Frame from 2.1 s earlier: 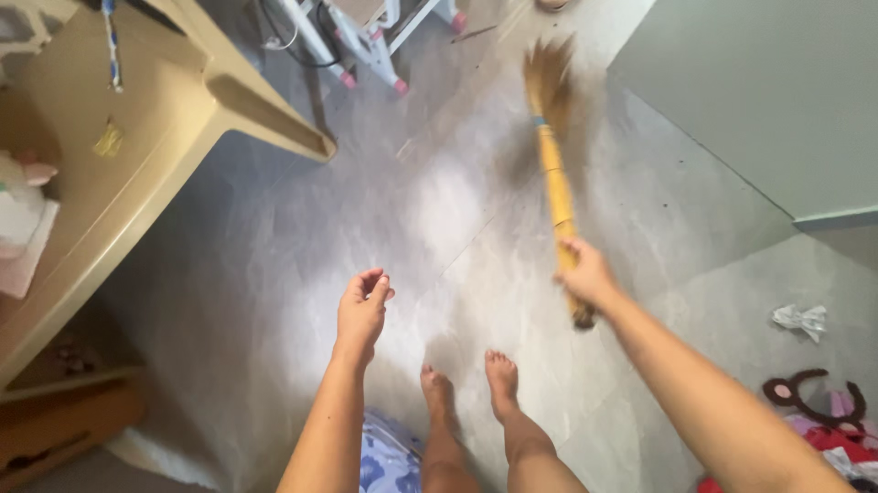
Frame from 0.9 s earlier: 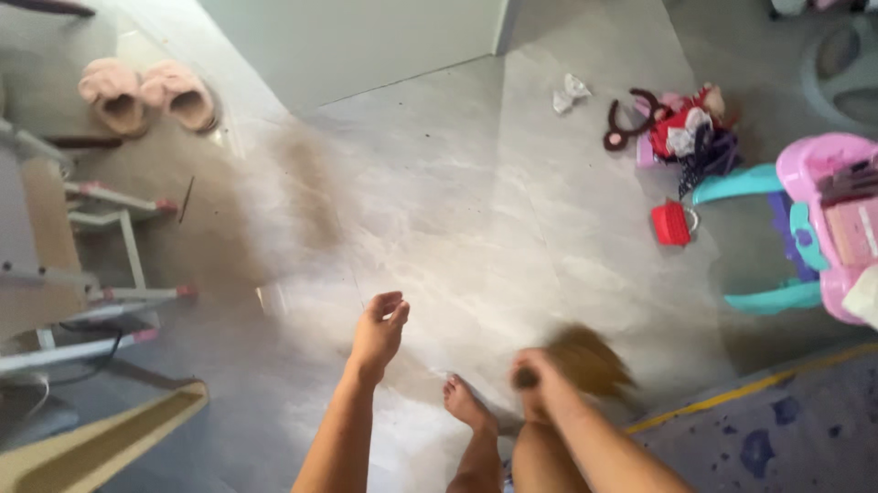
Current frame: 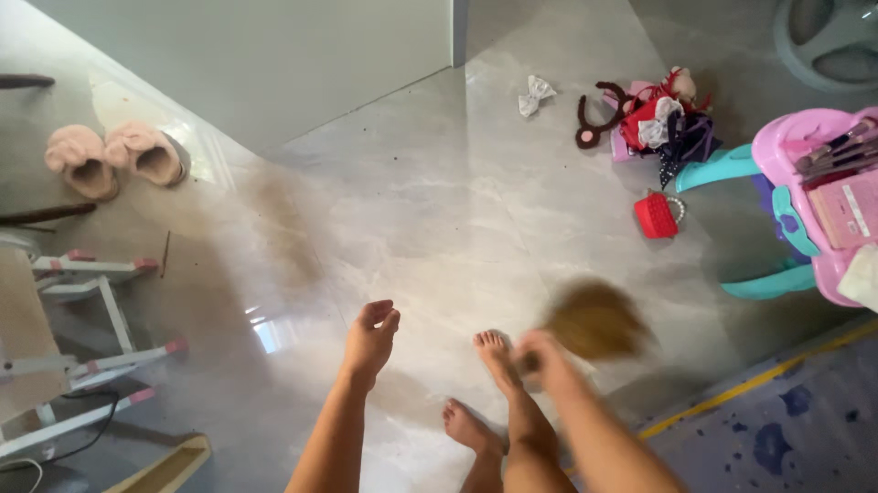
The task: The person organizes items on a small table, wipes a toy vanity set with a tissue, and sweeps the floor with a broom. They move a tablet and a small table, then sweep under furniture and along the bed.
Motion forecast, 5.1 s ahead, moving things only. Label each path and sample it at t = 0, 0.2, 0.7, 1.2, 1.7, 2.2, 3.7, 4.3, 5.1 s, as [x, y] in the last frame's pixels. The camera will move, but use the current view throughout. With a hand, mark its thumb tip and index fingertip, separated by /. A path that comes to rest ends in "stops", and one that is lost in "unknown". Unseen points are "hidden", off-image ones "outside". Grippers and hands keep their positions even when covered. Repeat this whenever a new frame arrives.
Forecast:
straw broom with yellow handle: [560, 342] [401, 303] [556, 242] [411, 210] [401, 234] [511, 206] [846, 411] outside outside
left hand: [397, 315]/[391, 306] [394, 305]/[388, 296] [377, 310]/[374, 302] [363, 286]/[363, 279] [340, 276]/[340, 272] [336, 263]/[335, 260] outside outside outside
right hand: [509, 354]/[515, 344] [433, 363]/[424, 340] [519, 322]/[538, 293] [458, 329]/[461, 269] [414, 277]/[414, 262] [523, 277]/[523, 241] outside outside outside

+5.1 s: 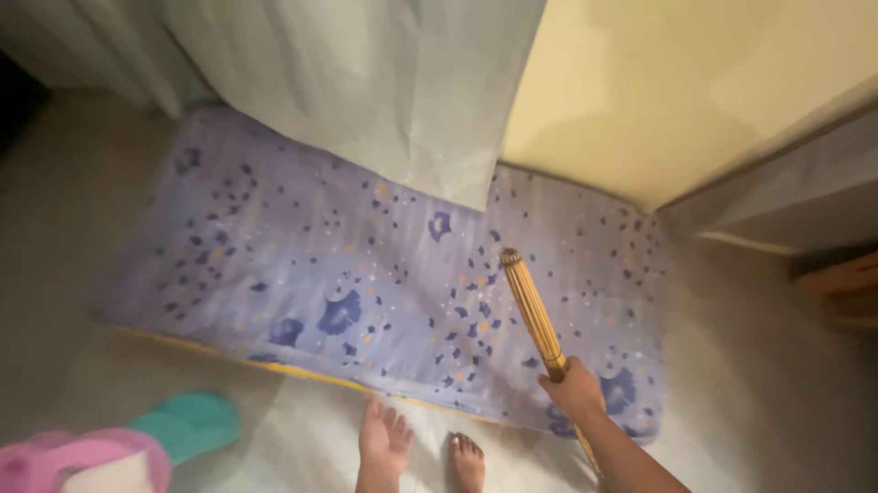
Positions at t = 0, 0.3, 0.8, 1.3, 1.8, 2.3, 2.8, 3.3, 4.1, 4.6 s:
straw broom with yellow handle: [565, 383] [536, 368] [528, 367] [548, 399] [599, 358] [604, 275] [598, 250] [860, 262] [518, 143] [501, 206]
purple floral folding mattress: [398, 281] [398, 281] [433, 287] [436, 309] [514, 304] [517, 230] [488, 177] [485, 177] [451, 159] [399, 233]
left hand: [368, 403]/[380, 406] [398, 403]/[414, 400] [410, 375]/[415, 370] [406, 365]/[410, 364] [467, 337]/[468, 350] [493, 324]/[486, 282] [484, 268]/[483, 253] [487, 261]/[487, 248] [499, 313]/[500, 312] [390, 203]/[368, 172]
right hand: [540, 381]/[563, 370] [518, 364]/[537, 339] [511, 362]/[525, 336] [531, 414]/[522, 386] [561, 363]/[567, 342] [578, 278]/[603, 270] [581, 264]/[603, 250] [824, 281]/[842, 247] [529, 160]/[513, 144] [514, 219]/[498, 203]

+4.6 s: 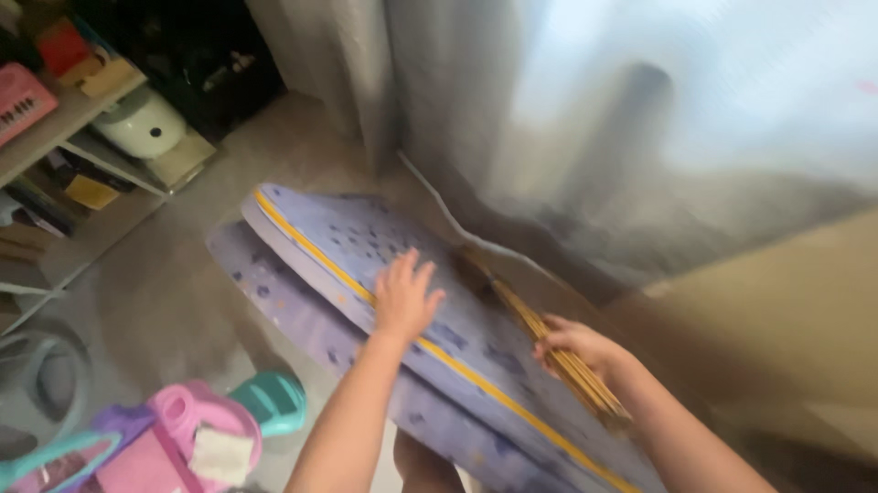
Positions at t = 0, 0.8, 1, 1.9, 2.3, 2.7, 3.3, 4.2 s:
straw broom with yellow handle: [535, 326] [233, 193] [322, 195] [548, 317] [577, 300] [790, 413] outside outside
purple floral folding mattress: [425, 349] [292, 320] [275, 300] [472, 330] [527, 330] [565, 352] [665, 316] outside
left hand: [440, 296]/[430, 266] [277, 266]/[261, 252] [264, 262]/[251, 242] [490, 247]/[494, 221] [528, 267]/[532, 241] [554, 321]/[555, 296] [736, 277]/[733, 238] outside
right hand: [541, 344]/[536, 319] [270, 213]/[259, 212] [341, 215]/[339, 213] [516, 324]/[517, 326] [598, 328]/[593, 324] [826, 422]/[822, 415] outside outside

